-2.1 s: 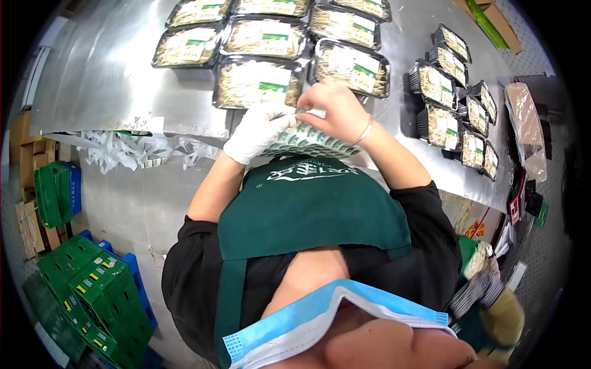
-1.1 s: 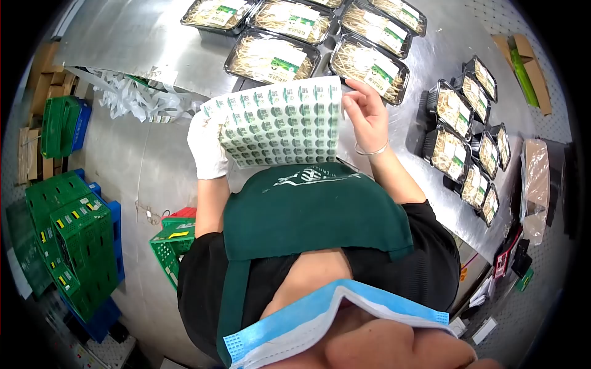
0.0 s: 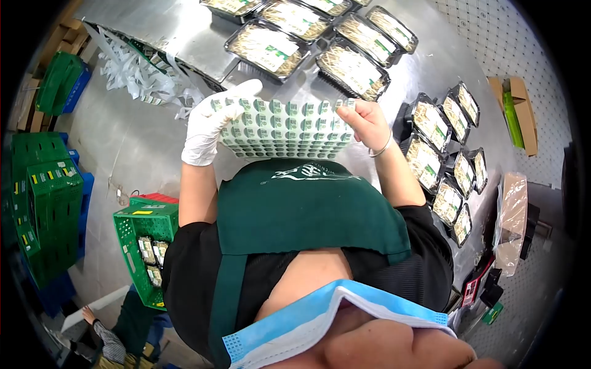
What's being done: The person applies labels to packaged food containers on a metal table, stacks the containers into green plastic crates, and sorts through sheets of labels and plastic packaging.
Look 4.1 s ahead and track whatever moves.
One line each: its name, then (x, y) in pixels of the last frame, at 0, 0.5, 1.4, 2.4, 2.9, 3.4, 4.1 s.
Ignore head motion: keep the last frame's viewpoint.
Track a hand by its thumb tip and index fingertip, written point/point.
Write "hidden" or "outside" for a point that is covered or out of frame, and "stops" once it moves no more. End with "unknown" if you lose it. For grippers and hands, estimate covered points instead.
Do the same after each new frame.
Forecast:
sheet of green stickers: (284, 127) (305, 114) (302, 118) (330, 163) (361, 194) (337, 258) (378, 248)
left hand: (240, 103)/(244, 92) (263, 94)/(264, 89) (268, 95)/(269, 94) (293, 147)/(293, 144) (340, 177)/(345, 166) (323, 237)/(324, 233) (367, 230)/(368, 227)
right hand: (337, 110)/(346, 123) (337, 92)/(335, 88) (470, 97)/(476, 97) (456, 121)/(463, 112) (440, 131)/(449, 121) (355, 243)/(354, 237) (396, 238)/(396, 231)

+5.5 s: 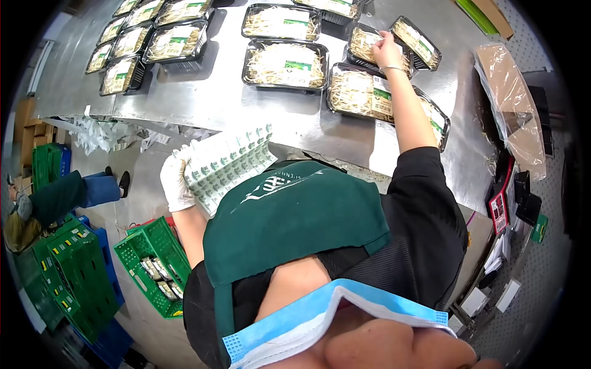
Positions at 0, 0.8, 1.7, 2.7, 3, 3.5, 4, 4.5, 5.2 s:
sheet of green stickers: (229, 166) (302, 146) (332, 146) (346, 82) (467, 127) (466, 147) hidden hidden hidden
black tray of sprouts: (361, 93) (361, 93) (361, 93) (361, 93) (361, 93) (366, 90) (322, 65) (172, 287) (184, 308)
black tray of sprouts: (374, 48) (374, 48) (374, 48) (374, 48) (374, 48) (385, 51) (366, 58) (145, 308) (170, 327)
black tray of sprouts: (432, 118) (432, 118) (432, 118) (432, 118) (432, 118) (421, 117) (423, 93) (277, 158) (127, 247)
black tray of sprouts: (416, 42) (416, 42) (416, 42) (416, 42) (416, 42) (416, 43) (419, 38) (257, 110) (111, 245)
left hand: (184, 156)/(182, 152) (287, 131)/(292, 125) (295, 112)/(297, 116) (269, 39)/(269, 35) (370, 63)/(362, 34) (369, 57)/(348, 43) (335, 69)/(321, 71) (155, 305)/(162, 310) (177, 328)/(183, 330)
right hand: (374, 43)/(384, 32) (315, 130)/(320, 122) (425, 117)/(430, 113) (411, 66)/(399, 50) (487, 146)/(487, 142) (445, 111)/(446, 116) (429, 63)/(431, 65) (404, 71)/(419, 69) (107, 254)/(106, 248)

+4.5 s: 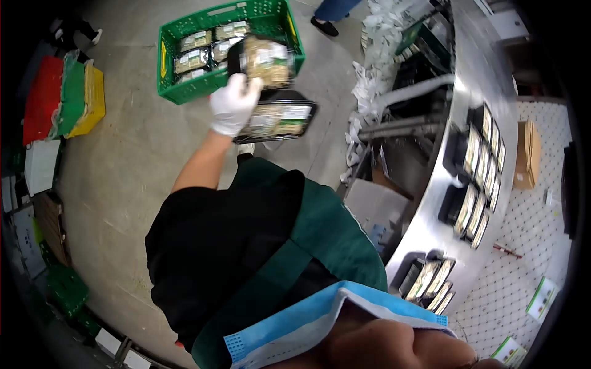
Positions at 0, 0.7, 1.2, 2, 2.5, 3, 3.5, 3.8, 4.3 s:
black tray of sprouts: (274, 120) (191, 86) (186, 84) (188, 80) (194, 79) (211, 73) (274, 71) (271, 63) (274, 62)
black tray of sprouts: (266, 62) (166, 59) (169, 56) (179, 49) (187, 46) (199, 41) (191, 37) stops
black tray of sprouts: (369, 265) (315, 43) (265, 23) stops
black tray of sprouts: (402, 251) (313, 9) (269, 52) (267, 41) stops
left hand: (261, 82)/(245, 89) (162, 61)/(156, 71) (163, 58)/(158, 64) (171, 53)/(165, 56) (178, 52)/(173, 54) (188, 45)/(187, 47) (180, 39)/(178, 41) (174, 39)/(173, 40) (235, 51)/(235, 53)
right hand: (402, 339)/(400, 345) (322, 10)/(330, 13) (273, 48)/(289, 45) (258, 23)/(271, 31) (269, 33)/(269, 39) (242, 36)/(244, 46) (279, 54)/(290, 53) (270, 48)/(278, 44) (314, 113)/(327, 118)

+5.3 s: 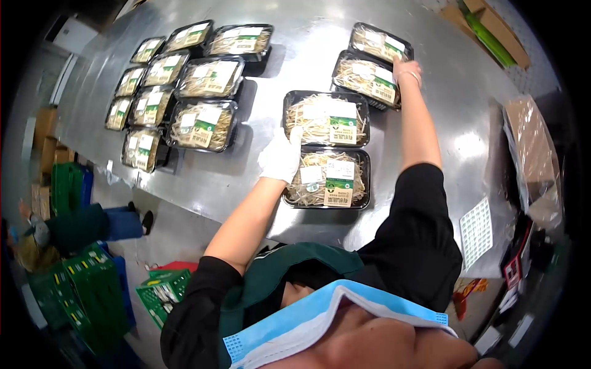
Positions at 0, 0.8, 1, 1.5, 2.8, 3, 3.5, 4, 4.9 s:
black tray of sprouts: (327, 178) (187, 329) (198, 339) (207, 345) hidden hidden (205, 341) stops
black tray of sprouts: (325, 119) (174, 329) (191, 341) (195, 340) hidden hidden (196, 339) stops
black tray of sprouts: (368, 78) (176, 260) (157, 301) (182, 319) stops
black tray of sprouts: (380, 43) (132, 257) (134, 293) (169, 317) stops
black tray of sprouts: (141, 149) hidden hidden hidden (146, 148) (149, 159) (148, 305) (198, 332) (170, 290)
black tray of sprouts: (151, 106) hidden hidden hidden (155, 105) (146, 114) (130, 301) (187, 340) (189, 320)
black tray of sprouts: (202, 125) hidden hidden hidden (229, 124) (245, 121) (151, 220) (162, 300) (163, 301)
black tray of sprouts: (211, 77) hidden hidden hidden (216, 76) (223, 74) (114, 214) (155, 296) (155, 296)
left hand: (297, 130)/(280, 132) (174, 349)/(179, 348) (184, 355)/(189, 354) (190, 339)/(183, 341) (129, 117)/(132, 125) (127, 126)/(131, 125) (136, 313)/(140, 314) (189, 351)/(192, 348) (170, 316)/(175, 317)
right hand: (397, 58)/(416, 67) (144, 234)/(154, 224) (131, 289)/(133, 285) (167, 313)/(164, 307) (228, 91)/(248, 95) (246, 93)/(249, 91) (114, 212)/(118, 210) (144, 298)/(141, 290) (154, 293)/(158, 287)

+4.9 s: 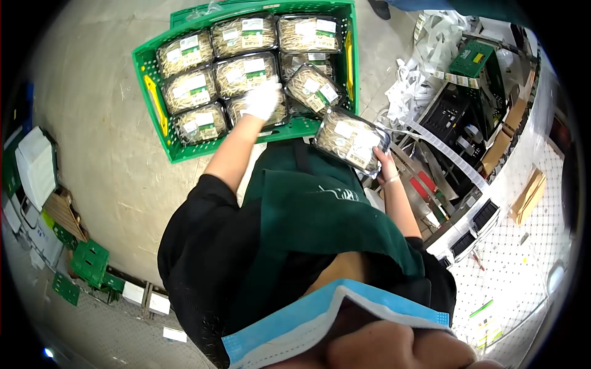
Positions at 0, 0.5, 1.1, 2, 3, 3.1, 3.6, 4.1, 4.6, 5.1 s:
black tray of sprouts: (351, 141) (341, 142) (318, 104) hidden (312, 102) stops
black tray of sprouts: hidden hidden hidden (483, 219) (185, 105) (176, 97) (177, 95) (182, 93) stops
black tray of sprouts: hidden hidden hidden (489, 230) (170, 54) (175, 55) (183, 52) stops
black tray of sprouts: hidden hidden hidden (462, 243) (477, 191) (467, 178) (441, 145) (423, 142) (326, 109) (255, 47)
black tray of sprouts: hidden hidden hidden (472, 256) (515, 182) (499, 156) (447, 99) (409, 99) (238, 131) (183, 127)
left hand: (284, 92)/(269, 85) (284, 73)/(274, 59) (337, 123)/(347, 99) (496, 221)/(498, 212) (205, 61)/(205, 63) (199, 59)/(199, 62) (181, 87)/(175, 80) (222, 100)/(208, 95) (248, 142)/(215, 106) (216, 126)/(201, 114)
right hand: (374, 148)/(373, 142) (366, 145)/(374, 132) (409, 183)/(414, 175) (461, 258)/(454, 258) (517, 199)/(511, 209) (511, 177)/(506, 187) (484, 126)/(486, 141) (455, 117)/(463, 131) (303, 101)/(317, 90) (309, 98)/(308, 90)

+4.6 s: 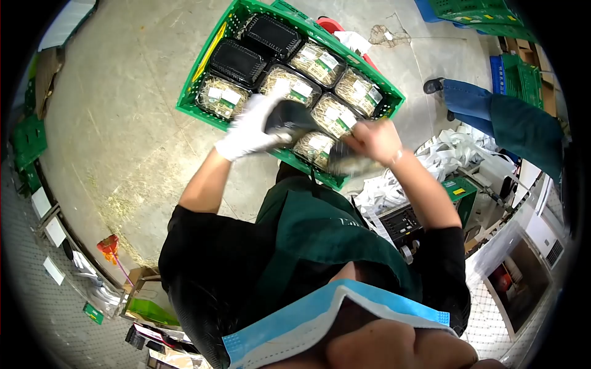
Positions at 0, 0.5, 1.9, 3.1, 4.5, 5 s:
black tray of sprouts: (349, 157) (318, 77) (318, 77) (318, 77) (307, 66) (322, 54)
black tray of sprouts: (290, 123) (216, 88) hidden (217, 98) stops
black tray of sprouts: hidden hidden (383, 337) (357, 290) (371, 91) (361, 85)
black tray of sprouts: (400, 338) (400, 338) (400, 338) (363, 238) (281, 114) (294, 88)
left hand: (288, 136)/(291, 91) (247, 109)/(245, 89) (392, 297)/(394, 294) (342, 281)/(382, 258) (281, 116)/(301, 95) (287, 102)/(297, 66)
right hand: (347, 139)/(363, 138) (327, 143)/(330, 137) (374, 342)/(371, 343) (373, 291)/(379, 298) (317, 82)/(320, 54) (366, 107)/(375, 79)

